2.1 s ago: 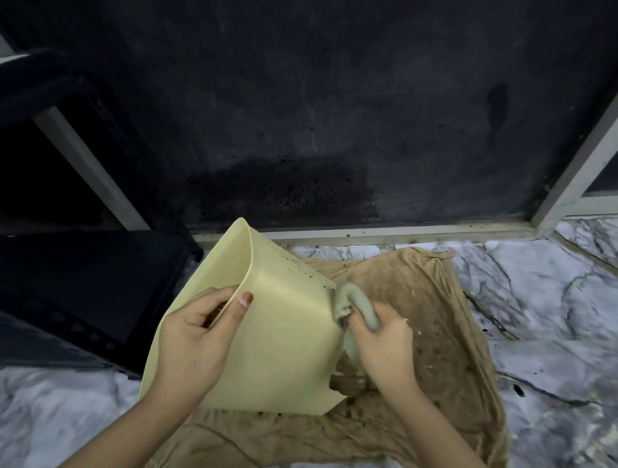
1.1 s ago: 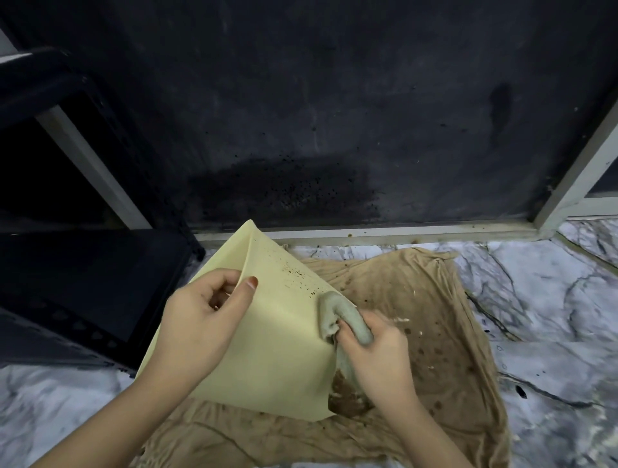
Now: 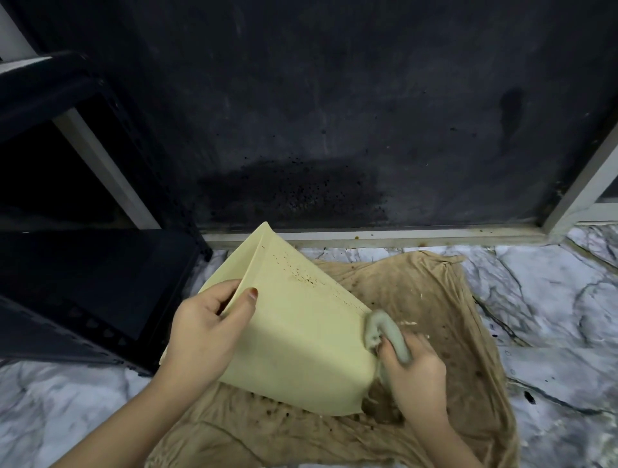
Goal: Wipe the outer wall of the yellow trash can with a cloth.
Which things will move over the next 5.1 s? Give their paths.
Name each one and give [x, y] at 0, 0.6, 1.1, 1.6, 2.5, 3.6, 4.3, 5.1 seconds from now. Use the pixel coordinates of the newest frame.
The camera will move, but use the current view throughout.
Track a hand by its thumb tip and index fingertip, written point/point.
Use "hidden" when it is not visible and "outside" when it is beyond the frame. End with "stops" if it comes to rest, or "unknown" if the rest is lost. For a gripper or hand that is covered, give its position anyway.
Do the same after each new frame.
yellow plastic trash can: [285, 328] [290, 329] [291, 332] [286, 329] [285, 328] [287, 342] [302, 336] [302, 340]
stained pale green cloth: [383, 345] [315, 307] [347, 361] [316, 292] [328, 308] [308, 266] [358, 333] [374, 284]
left hand: [254, 292]/[250, 307] [260, 297]/[270, 299] [241, 293]/[247, 313] [244, 295]/[270, 302] [244, 293]/[243, 311] [266, 266]/[275, 261] [295, 279]/[301, 278] [310, 325]/[310, 318]
right hand: [384, 343]/[385, 345] [312, 302]/[306, 298] [344, 355]/[346, 343] [313, 284]/[310, 275] [326, 301]/[323, 293] [307, 260]/[303, 249] [356, 317]/[353, 310] [354, 268]/[370, 282]

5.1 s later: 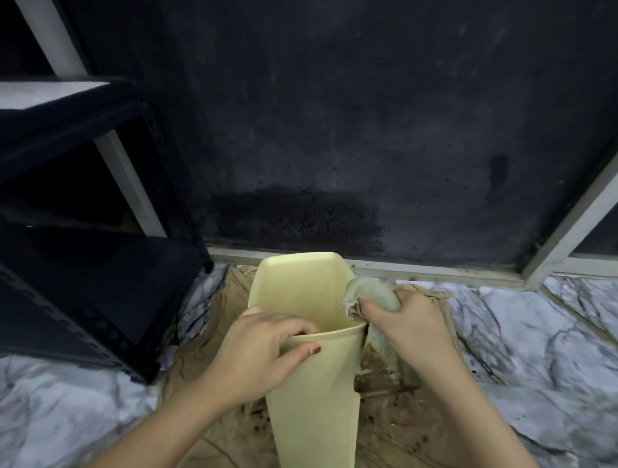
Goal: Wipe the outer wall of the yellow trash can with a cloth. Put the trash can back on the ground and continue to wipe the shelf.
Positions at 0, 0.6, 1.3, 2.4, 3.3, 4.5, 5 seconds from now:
yellow plastic trash can: [311, 357] [311, 388] [304, 390] [306, 319] [319, 323] [331, 321] [331, 321]
stained pale green cloth: [375, 314] [382, 385] [373, 404] [360, 317] [389, 344] [408, 250] outside
left hand: [320, 344]/[319, 338] [282, 391]/[296, 375] [250, 405]/[252, 376] [258, 318]/[258, 317] [273, 317]/[279, 324] [295, 234]/[288, 211] outside
right hand: [359, 298]/[371, 311] [364, 382]/[381, 387] [357, 405]/[371, 392] [353, 320]/[364, 328] [369, 329]/[382, 338] [372, 232]/[395, 226] outside

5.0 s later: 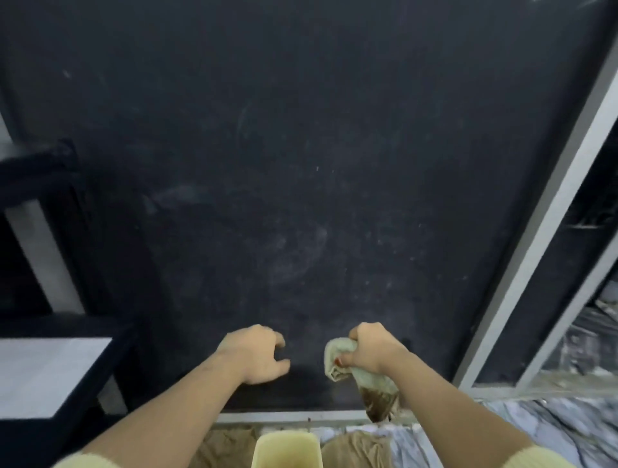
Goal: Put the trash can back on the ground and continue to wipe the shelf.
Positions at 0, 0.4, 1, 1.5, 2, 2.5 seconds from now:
stained pale green cloth: [361, 376] [427, 217] [433, 162] [243, 174] outside outside
left hand: [292, 362]/[285, 340] [304, 192]/[292, 183] [286, 144]/[267, 146] [60, 152]/[63, 151] outside outside
right hand: [337, 359]/[355, 354] [389, 200]/[414, 195] [386, 149]/[414, 131] [195, 155]/[219, 151] outside outside

